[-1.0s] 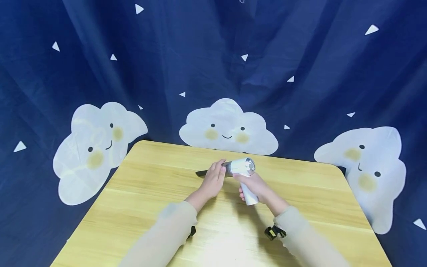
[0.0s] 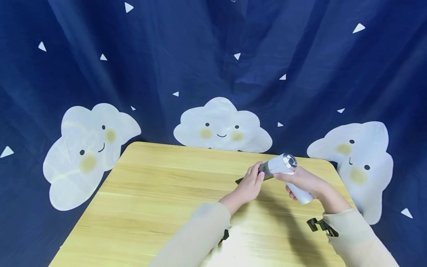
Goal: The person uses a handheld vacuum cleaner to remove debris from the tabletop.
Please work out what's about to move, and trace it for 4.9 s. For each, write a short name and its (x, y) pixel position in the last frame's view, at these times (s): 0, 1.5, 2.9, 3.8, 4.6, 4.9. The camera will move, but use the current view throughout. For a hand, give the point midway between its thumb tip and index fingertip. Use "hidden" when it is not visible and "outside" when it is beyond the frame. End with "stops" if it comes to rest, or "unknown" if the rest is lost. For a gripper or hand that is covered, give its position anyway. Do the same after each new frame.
white handheld vacuum cleaner: (276, 166) (283, 163) (275, 162) (278, 158) (275, 156) (273, 157)
left hand: (262, 166) (275, 161) (271, 161) (270, 158) (261, 157) (260, 159)
right hand: (276, 178) (286, 175) (277, 171) (278, 169) (273, 167) (271, 167)

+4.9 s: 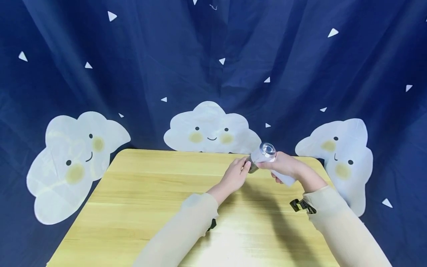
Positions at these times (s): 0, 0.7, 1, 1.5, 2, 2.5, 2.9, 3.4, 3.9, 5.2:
white handheld vacuum cleaner: (261, 156) (268, 158) (272, 159) (274, 160) (270, 159) (260, 157) (253, 159) (244, 162) (240, 166) (238, 172)
left hand: (249, 159) (259, 160) (262, 162) (264, 164) (259, 162) (246, 160) (237, 160) (229, 161) (224, 163) (222, 168)
right hand: (260, 167) (270, 170) (274, 171) (276, 174) (272, 171) (259, 168) (251, 169) (245, 173) (241, 177) (239, 182)

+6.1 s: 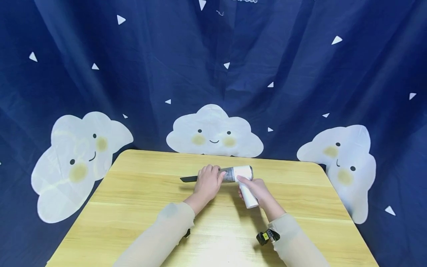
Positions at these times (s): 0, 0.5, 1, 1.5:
left hand: (221, 170) (221, 176) (220, 179) (220, 180)

